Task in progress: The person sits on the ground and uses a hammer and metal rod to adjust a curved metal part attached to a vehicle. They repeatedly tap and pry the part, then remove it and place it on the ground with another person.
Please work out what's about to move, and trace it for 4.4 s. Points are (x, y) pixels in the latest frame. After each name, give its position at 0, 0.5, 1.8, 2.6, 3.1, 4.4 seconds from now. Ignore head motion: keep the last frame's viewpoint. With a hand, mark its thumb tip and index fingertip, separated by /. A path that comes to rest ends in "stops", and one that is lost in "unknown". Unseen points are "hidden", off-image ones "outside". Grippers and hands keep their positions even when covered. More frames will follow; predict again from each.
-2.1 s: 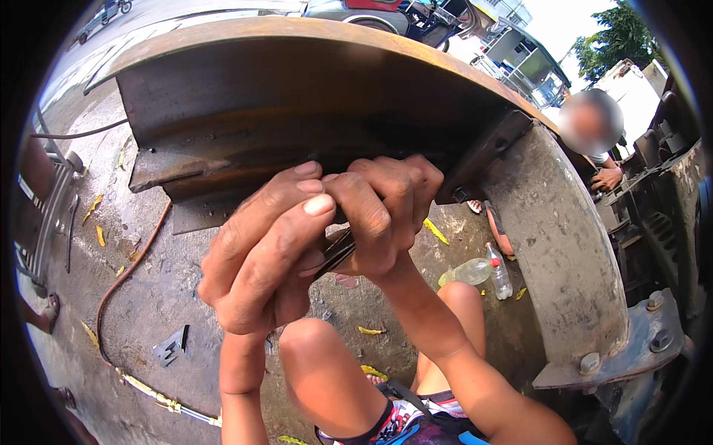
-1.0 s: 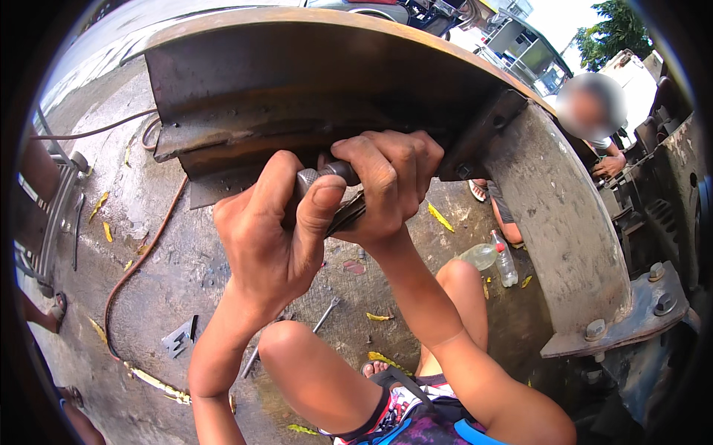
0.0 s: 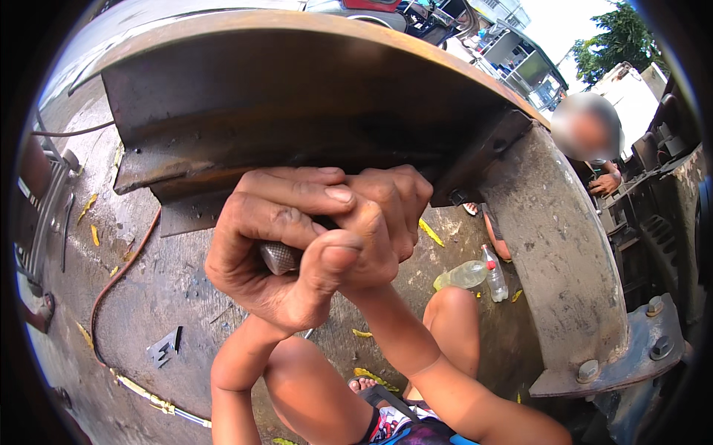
long socket breaker bar: (305, 336) (305, 336) (425, 265) (446, 267) (435, 284) (446, 289)
wrench with knurled steel handle: (280, 257) hidden hidden (299, 150) (255, 149) hidden
left hand: (349, 239)/(318, 234) (377, 220)/(358, 183) (341, 177)/(339, 183) (390, 190)/(374, 195) (354, 164)/(367, 165) (346, 203)/(351, 222)
right hand: (303, 198)/(323, 200) (293, 300)/(296, 273) (478, 195)/(454, 212) (464, 199)/(467, 199) (476, 206)/(470, 240) (474, 193)/(463, 225)

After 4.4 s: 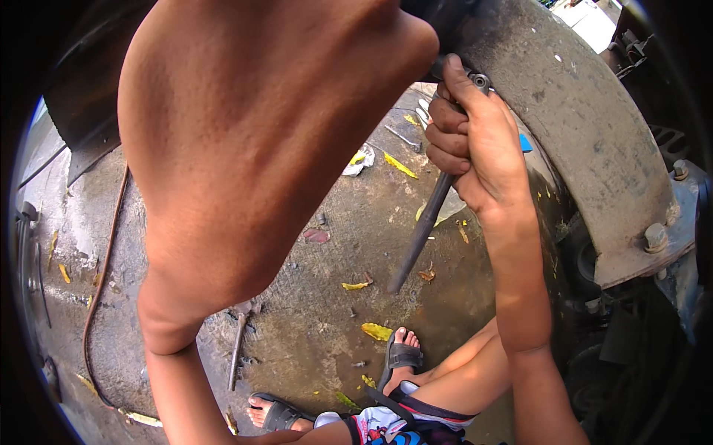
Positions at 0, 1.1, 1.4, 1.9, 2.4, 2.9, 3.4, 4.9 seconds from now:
long socket breaker bar: (443, 187) (443, 181) (435, 186) (462, 143) (431, 191) (474, 101) (407, 187) (426, 191)
left hand: (291, 56)/(300, 66) (297, 45)/(308, 53) (309, 51)/(311, 61) (302, 38)/(307, 49) (301, 47)/(307, 55) (296, 38)/(295, 52) (292, 40)/(296, 55) (294, 49)/(301, 60)
right hand: (452, 56)/(448, 95) (474, 64)/(459, 110) (461, 46)/(454, 85) (429, 65)/(439, 91) (456, 47)/(454, 93) (422, 74)/(430, 63) (454, 49)/(449, 88) (470, 52)/(465, 95)

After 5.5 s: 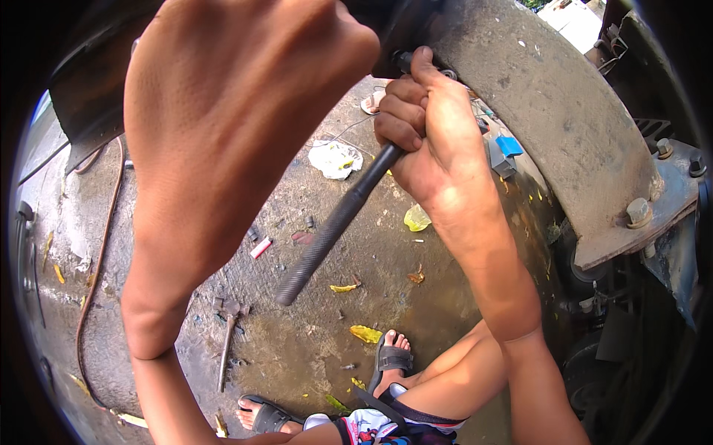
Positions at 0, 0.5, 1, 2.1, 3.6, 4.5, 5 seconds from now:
long socket breaker bar: (377, 170) (409, 155) (382, 177) (294, 248) (295, 311) (295, 311) (333, 266)
wrench with knurled steel handle: hidden (151, 49) (159, 48) (191, 59) (173, 82) (176, 79) (177, 77)
left hand: (273, 38)/(321, 6) (273, 52)/(275, 55) (273, 47)/(310, 24) (272, 62)/(301, 25) (282, 49)/(287, 53) (274, 44)/(305, 16) (266, 55)/(302, 16)
right hand: (433, 44)/(422, 80) (416, 76)/(408, 99) (421, 55)/(421, 103) (284, 251)/(293, 248) (395, 63)/(413, 54) (297, 250)/(314, 256) (340, 299)/(338, 293)

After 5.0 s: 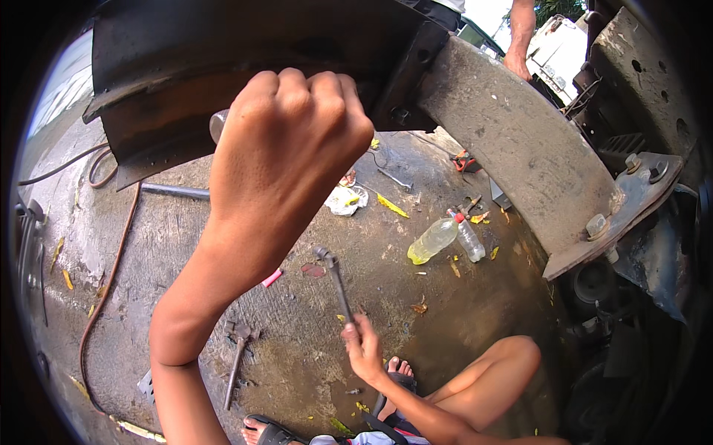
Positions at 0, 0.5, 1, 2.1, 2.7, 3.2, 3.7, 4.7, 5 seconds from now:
long socket breaker bar: (341, 294) (434, 215) (420, 221) (438, 205) (430, 232) (435, 175) (335, 291) (295, 312) (295, 312)
wrench with knurled steel handle: (219, 126) (208, 124) (190, 114) (200, 119) (209, 120) (195, 114) (211, 124) (203, 116) (204, 99)
left hand: (292, 115)/(319, 82) (300, 104)/(310, 106) (290, 110)/(323, 78) (284, 117)/(322, 82) (291, 120)/(319, 84) (284, 121)/(316, 83) (318, 105)/(308, 113) (307, 103)/(308, 113) (302, 116)/(328, 88)
right hand: (347, 325)/(344, 319) (429, 249)/(402, 237) (417, 246)/(385, 231) (443, 236)/(414, 236) (456, 240)/(399, 227) (420, 197)/(425, 189) (342, 304)/(348, 307) (404, 113)/(400, 125) (400, 113)/(404, 120)

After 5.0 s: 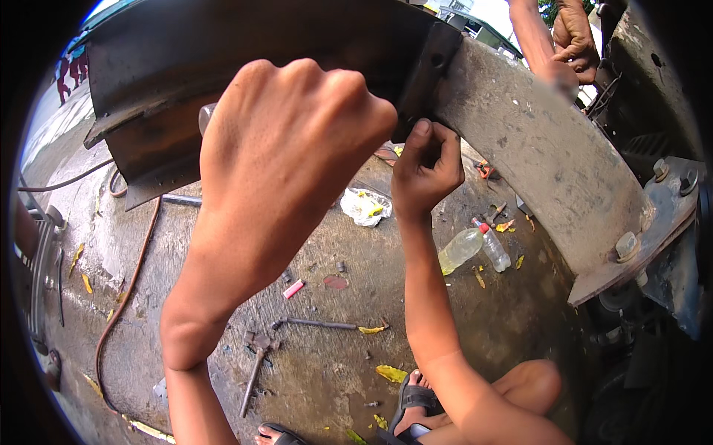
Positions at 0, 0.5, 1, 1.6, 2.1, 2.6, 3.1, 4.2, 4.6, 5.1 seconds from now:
long socket breaker bar: (317, 324) (317, 324) (333, 329) (453, 235) (434, 260) (455, 260) (469, 249) (440, 279) (393, 234) (323, 384)
wrench with knurled steel handle: (208, 118) (219, 130) (230, 142) (229, 150) (228, 151) (208, 146) (209, 148) (238, 150) (241, 143) (245, 161)
left hand: (311, 131)/(338, 101) (308, 141)/(301, 157) (302, 135)/(336, 92) (326, 119)/(327, 130) (322, 121)/(324, 138) (294, 138)/(339, 93) (299, 133)/(343, 92) (317, 140)/(333, 115) (330, 135)/(330, 135) (329, 143)/(324, 155)
right hand: (418, 123)/(422, 130) (308, 300)/(316, 285) (295, 322)/(295, 313) (444, 156)/(447, 145) (450, 133)/(417, 156) (434, 130)/(438, 156) (441, 151)/(450, 182) (426, 133)/(435, 161) (383, 240)/(390, 234) (353, 242)/(352, 242)

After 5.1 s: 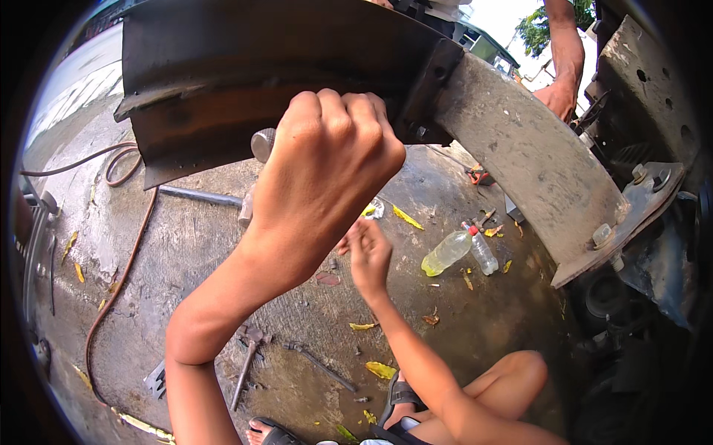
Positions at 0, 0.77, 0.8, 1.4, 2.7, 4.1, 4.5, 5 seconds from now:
wrench with knurled steel handle: (264, 145) (279, 142) (277, 142) (271, 119) (260, 109) (247, 107) (248, 112) (254, 108)
small dark hex nut: hidden hidden hidden (424, 128) (421, 134) (423, 129) (417, 125) (386, 170)
left hand: (342, 134)/(338, 144) (336, 137)/(353, 103) (336, 136)/(354, 102) (340, 132)/(349, 113) (359, 124)/(356, 116) (342, 119)/(361, 105) (348, 120)/(355, 113) (356, 132)/(354, 120)
right hand: (350, 232)/(348, 233) (421, 129)/(423, 133) (422, 129)/(424, 133) (417, 120)/(423, 124) (417, 144)/(424, 135) (412, 124)/(422, 120) (404, 126)/(423, 121) (371, 175)/(376, 173)

